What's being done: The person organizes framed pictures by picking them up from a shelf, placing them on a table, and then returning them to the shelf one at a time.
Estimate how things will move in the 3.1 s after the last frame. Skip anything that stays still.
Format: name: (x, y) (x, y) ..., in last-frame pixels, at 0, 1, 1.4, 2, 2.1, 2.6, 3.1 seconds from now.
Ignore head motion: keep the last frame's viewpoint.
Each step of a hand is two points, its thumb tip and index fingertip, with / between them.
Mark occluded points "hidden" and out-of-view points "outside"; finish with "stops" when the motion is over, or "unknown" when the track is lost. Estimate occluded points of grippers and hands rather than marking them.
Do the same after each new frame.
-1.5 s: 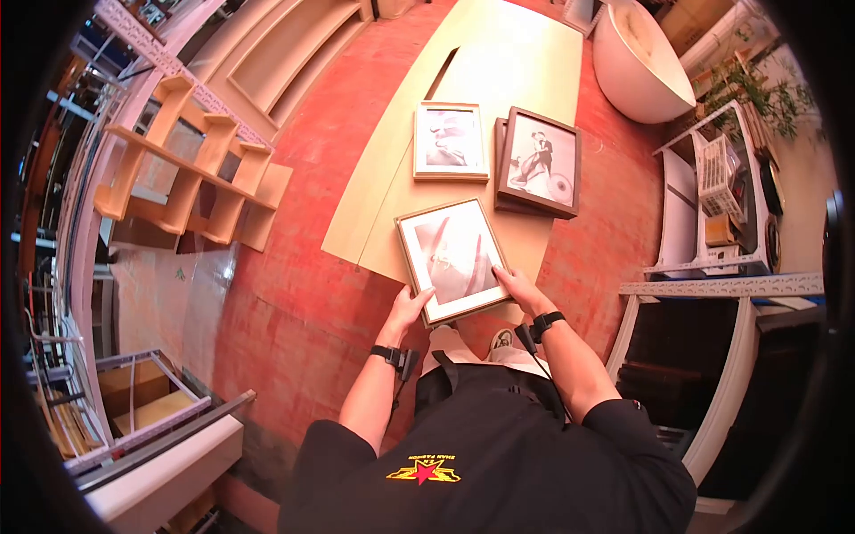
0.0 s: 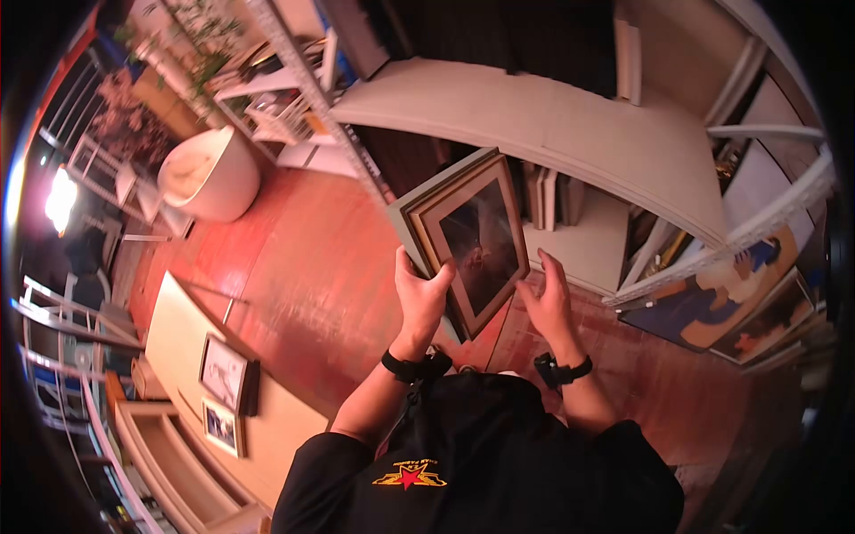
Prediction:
stack of gold and gray-green picture frames: (464, 243) (629, 107) (671, 118) (675, 85) (669, 79) (640, 61) (646, 60)
left hand: (448, 258)/(428, 246) (631, 145)/(607, 120) (667, 155)/(657, 125) (650, 148)/(640, 120) (638, 145)/(623, 120) (611, 138)/(593, 125) (604, 143)/(585, 132)
right hand: (520, 283)/(542, 250) (597, 167)/(631, 153) (639, 167)/(653, 163) (657, 118)/(671, 113) (653, 109)/(666, 105) (641, 99)/(652, 79) (650, 101)/(655, 93)

